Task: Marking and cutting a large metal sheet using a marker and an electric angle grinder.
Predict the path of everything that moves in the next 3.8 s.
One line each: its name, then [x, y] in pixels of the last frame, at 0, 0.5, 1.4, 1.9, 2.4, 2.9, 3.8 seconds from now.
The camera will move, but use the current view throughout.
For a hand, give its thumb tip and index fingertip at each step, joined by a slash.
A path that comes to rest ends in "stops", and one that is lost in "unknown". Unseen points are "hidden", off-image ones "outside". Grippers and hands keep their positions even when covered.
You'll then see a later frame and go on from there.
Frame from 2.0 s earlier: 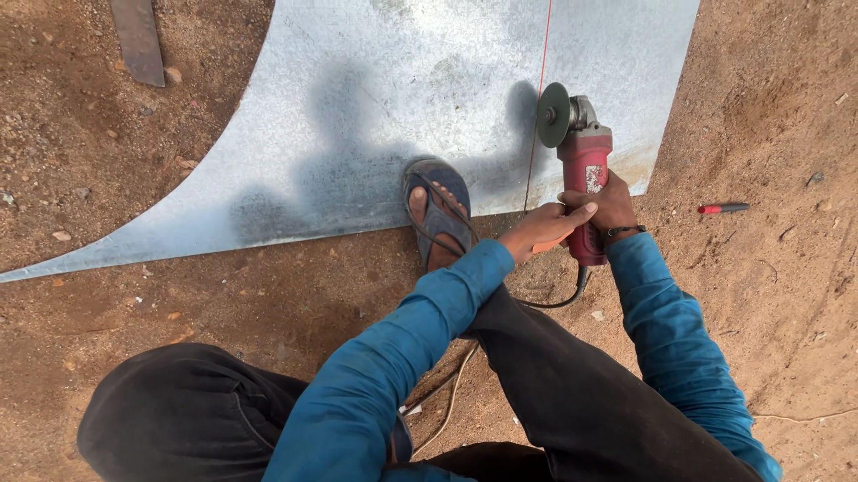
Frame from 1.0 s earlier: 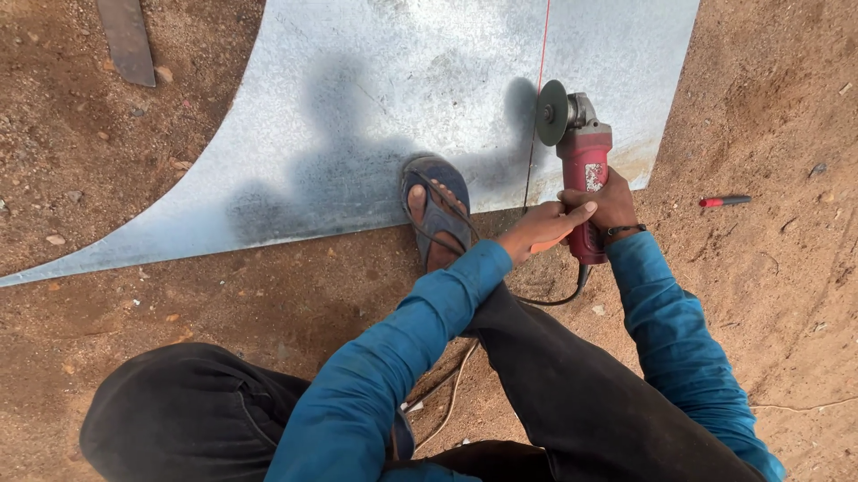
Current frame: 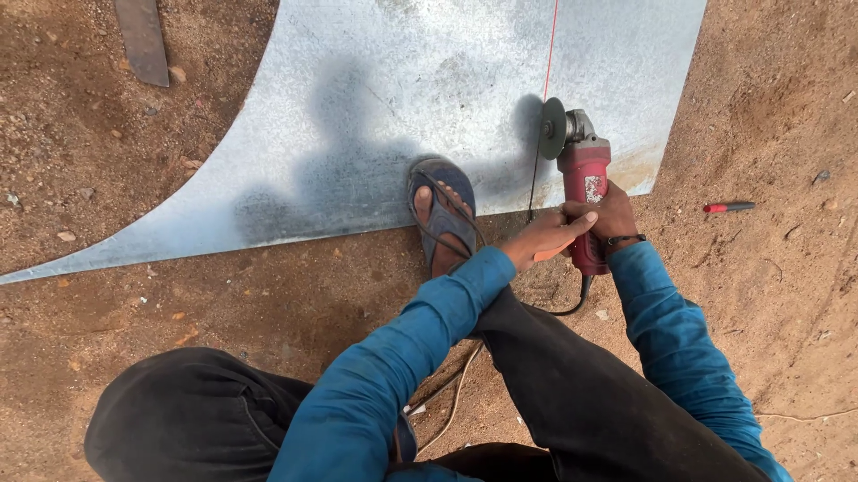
red angle grinder: [585, 179] [591, 147] [587, 165] [588, 150] [583, 172] [583, 166] [585, 158]
left hand: [593, 217]/[588, 221] [598, 191]/[580, 208] [594, 208]/[576, 225] [591, 195]/[574, 205] [590, 214]/[575, 230] [589, 208]/[574, 227] [589, 202]/[574, 220]
right hand: [567, 207]/[583, 195] [570, 178]/[588, 167] [566, 195]/[586, 180] [565, 180]/[586, 167] [565, 202]/[583, 187] [564, 196]/[582, 181] [564, 189]/[581, 175]

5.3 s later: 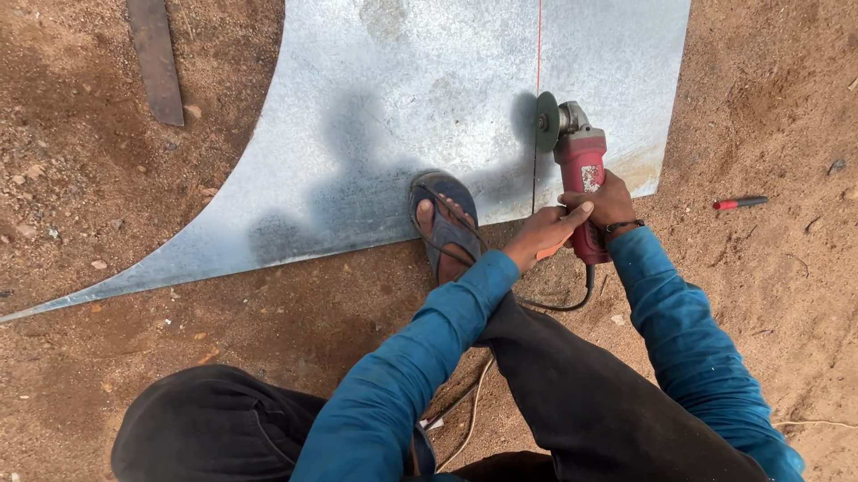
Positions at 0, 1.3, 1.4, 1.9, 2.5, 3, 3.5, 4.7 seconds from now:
red angle grinder: [582, 169] [581, 149] [582, 148] [581, 142] [583, 141] [586, 146] [585, 143] [582, 139]
left hand: [588, 207]/[573, 235] [588, 189]/[571, 201] [588, 190]/[572, 201] [589, 186]/[575, 196] [589, 184]/[571, 196] [592, 185]/[576, 196] [591, 183]/[573, 200] [589, 180]/[570, 192]
right hand: [565, 198]/[579, 184] [563, 179]/[580, 165] [563, 179]/[580, 167] [564, 176]/[580, 164] [565, 173]/[581, 160] stops

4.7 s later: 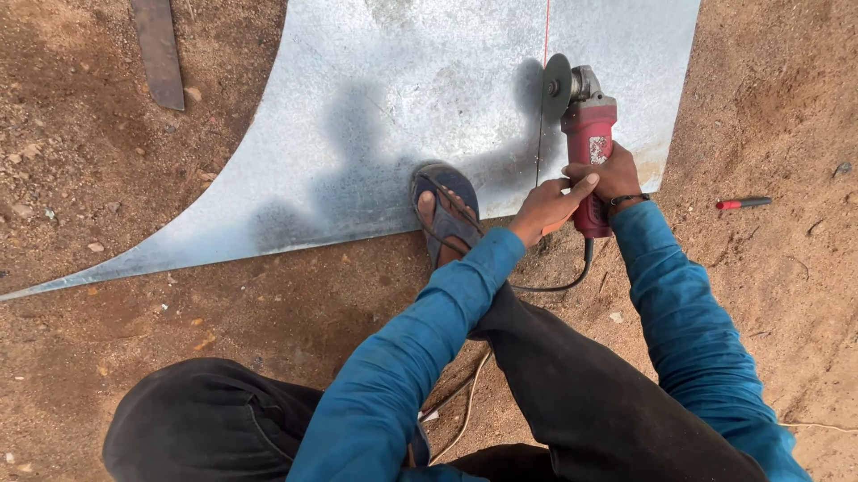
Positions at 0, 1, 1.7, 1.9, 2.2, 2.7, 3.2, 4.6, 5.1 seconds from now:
red angle grinder: [589, 139] [593, 130] [591, 134] [590, 134] [591, 132] [592, 128] [590, 128] [592, 119] [591, 119]
left hand: [595, 182]/[574, 192] [598, 173]/[578, 185] [598, 175]/[580, 186] [597, 174]/[578, 189] [596, 170]/[578, 181] [597, 169]/[578, 181] [596, 167]/[576, 178] stops
right hand: [570, 170]/[584, 157] [572, 161]/[587, 149] [572, 165]/[587, 151] [571, 164]/[587, 150] [571, 161]/[585, 146] [571, 160]/[585, 146] [570, 158]/[585, 143] [571, 151]/[587, 137] [569, 151]/[585, 136]

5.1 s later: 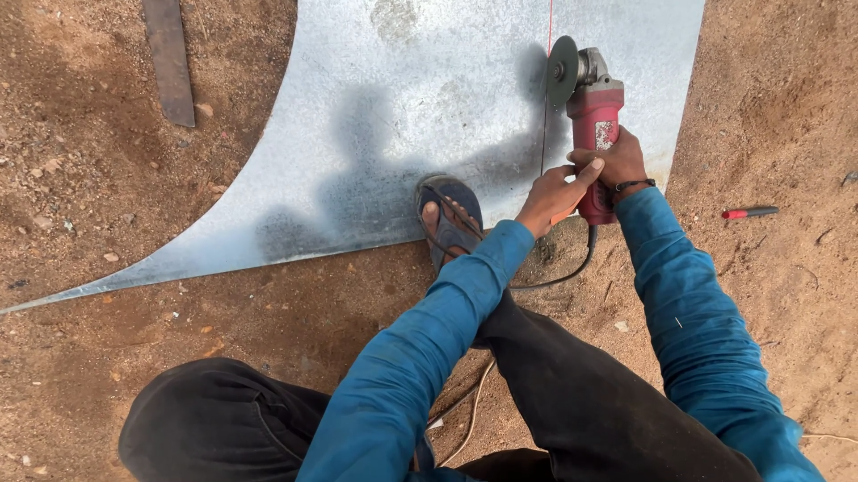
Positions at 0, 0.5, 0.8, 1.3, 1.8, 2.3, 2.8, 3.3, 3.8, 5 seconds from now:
red angle grinder: [595, 123] [592, 123] [592, 122] [593, 119] [594, 119] [594, 111] stops
left hand: [601, 165]/[582, 176] [599, 165]/[578, 175] [598, 163]/[580, 175] [598, 161]/[579, 171] [599, 159]/[579, 170] [599, 152]/[577, 163] stops
right hand: [574, 155]/[590, 140] [572, 155]/[586, 140] [571, 154]/[587, 139] [573, 149]/[587, 136] [572, 150]/[588, 135] [571, 143]/[587, 126] stops

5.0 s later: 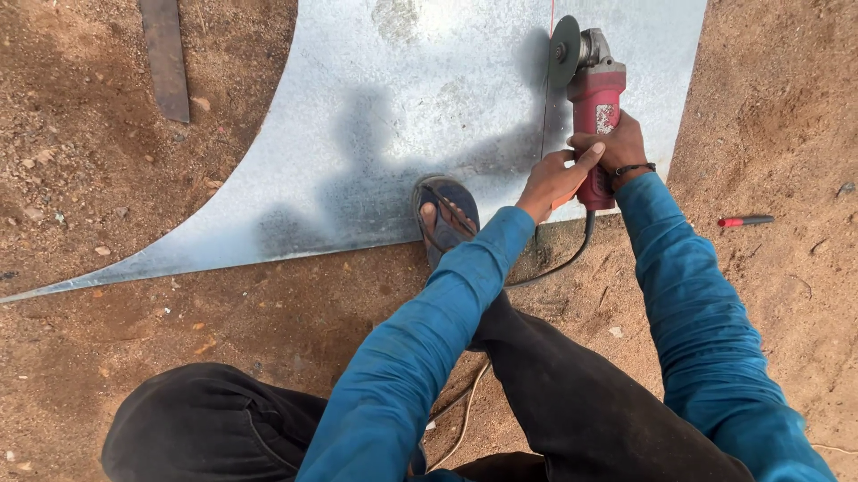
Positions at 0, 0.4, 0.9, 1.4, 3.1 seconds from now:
red angle grinder: [595, 108] [595, 99] [596, 97] [595, 104] [804, 22]
left hand: [602, 148]/[583, 165] [600, 143]/[580, 156] [602, 141]/[584, 155] [603, 146]/[579, 159] [272, 115]/[220, 45]
right hand: [575, 138]/[591, 123] [573, 132]/[589, 116] [574, 131]/[589, 114] [575, 138]/[589, 121] outside

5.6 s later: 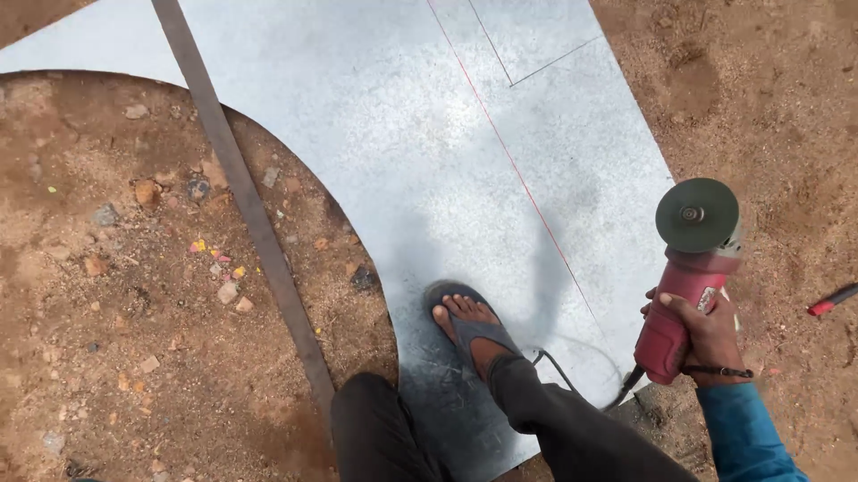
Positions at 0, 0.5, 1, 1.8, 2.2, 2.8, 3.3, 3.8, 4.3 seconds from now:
red angle grinder: [686, 284] [683, 294] [645, 302] stops
right hand: [667, 303]/[670, 288] [661, 315]/[672, 299] [637, 328]/[651, 305] [633, 325]/[646, 303] stops

